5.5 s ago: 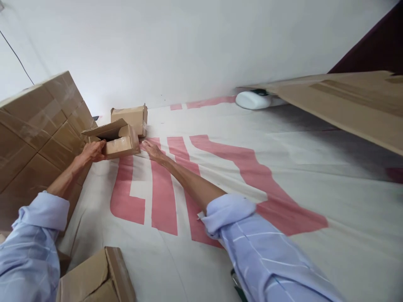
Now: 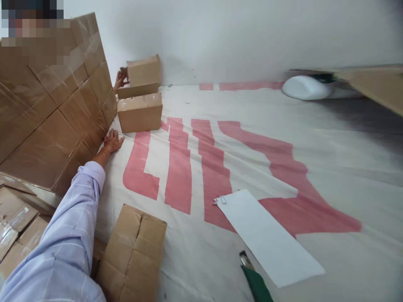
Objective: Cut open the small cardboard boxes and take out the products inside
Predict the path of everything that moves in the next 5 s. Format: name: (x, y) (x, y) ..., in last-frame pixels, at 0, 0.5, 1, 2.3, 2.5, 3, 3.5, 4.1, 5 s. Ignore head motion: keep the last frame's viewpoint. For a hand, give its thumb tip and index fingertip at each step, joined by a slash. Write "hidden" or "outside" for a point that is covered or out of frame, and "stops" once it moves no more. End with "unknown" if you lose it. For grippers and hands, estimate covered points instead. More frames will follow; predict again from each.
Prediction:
small taped cardboard box: (133, 254) (133, 254) (131, 253) (161, 274) (162, 272) (159, 267) (157, 267) (163, 277) (163, 297)
white paper sheets: (269, 237) (269, 237) (280, 239) outside outside outside stops
metal paper clip: (223, 200) hidden hidden hidden hidden hidden hidden (335, 237) outside

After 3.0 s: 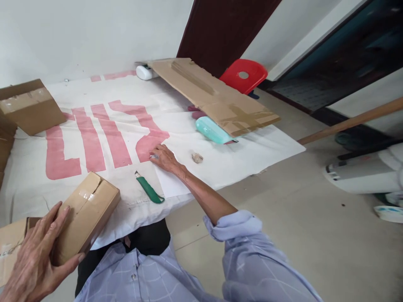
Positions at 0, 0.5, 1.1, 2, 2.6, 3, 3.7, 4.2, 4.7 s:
small taped cardboard box: (86, 216) (86, 217) (86, 217) (78, 222) stops
metal paper clip: hidden hidden (158, 149) (157, 201) (164, 201) (171, 179) (154, 154) stops
left hand: (76, 246)/(68, 208) (75, 246)/(69, 208) (77, 247)/(69, 210) (163, 204)/(157, 207) (157, 208)/(168, 210) (166, 198)/(166, 191) (166, 185)/(161, 180) (166, 184)/(157, 171) (166, 184)/(158, 170)
right hand: (151, 158)/(149, 156) (153, 155)/(151, 158) (157, 149)/(159, 152) (156, 207)/(161, 207) (161, 202)/(165, 205) (170, 177)/(171, 180) (154, 154)/(157, 156) stops

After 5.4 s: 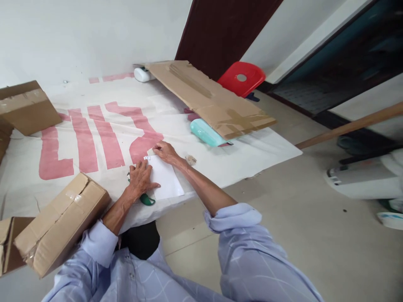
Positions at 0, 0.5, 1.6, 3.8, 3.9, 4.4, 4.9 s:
small taped cardboard box: (62, 224) (62, 224) (73, 215) (91, 217) (91, 217) (90, 215) (106, 208)
green utility knife: (146, 199) (146, 199) (134, 187) hidden (107, 208) (95, 247) (95, 247)
left hand: (158, 185)/(151, 172) (158, 187)/(150, 175) (70, 231)/(58, 206) (76, 248)/(61, 219) (77, 247)/(61, 216) (75, 245)/(59, 206) (89, 260)/(68, 202)
right hand: (153, 151)/(152, 153) (161, 154)/(159, 155) (137, 193)/(139, 188) unknown

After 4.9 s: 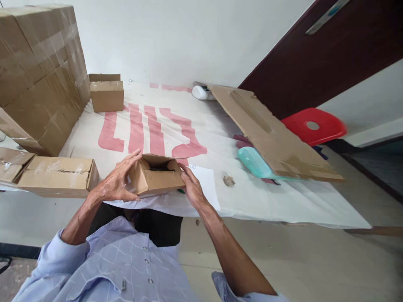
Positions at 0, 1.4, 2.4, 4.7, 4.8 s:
small taped cardboard box: (156, 176) (145, 177) (143, 178) (147, 173) (147, 173)
green can: hidden (148, 176) (136, 177) (129, 96) (131, 73)
left hand: (141, 201)/(143, 155) (122, 205)/(123, 159) (131, 198)/(118, 153) (114, 80)/(115, 90) (114, 58)/(112, 57)
right hand: (180, 172)/(176, 163) (171, 192)/(168, 195) (144, 184)/(141, 172) (146, 95)/(142, 103) unknown

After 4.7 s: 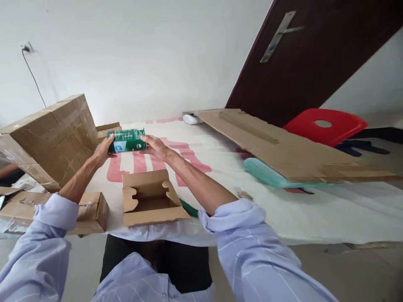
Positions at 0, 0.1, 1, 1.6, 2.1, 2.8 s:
small taped cardboard box: (151, 200) (151, 200) (153, 203) (148, 196) (146, 182) (144, 166)
green can: (127, 140) (125, 127) (111, 149) (112, 145) (108, 150) (114, 144)
left hand: (114, 133)/(117, 137) (111, 123)/(112, 120) (106, 158)/(110, 145) (113, 151)/(107, 141) (111, 155)/(103, 148) (122, 168)/(130, 155)

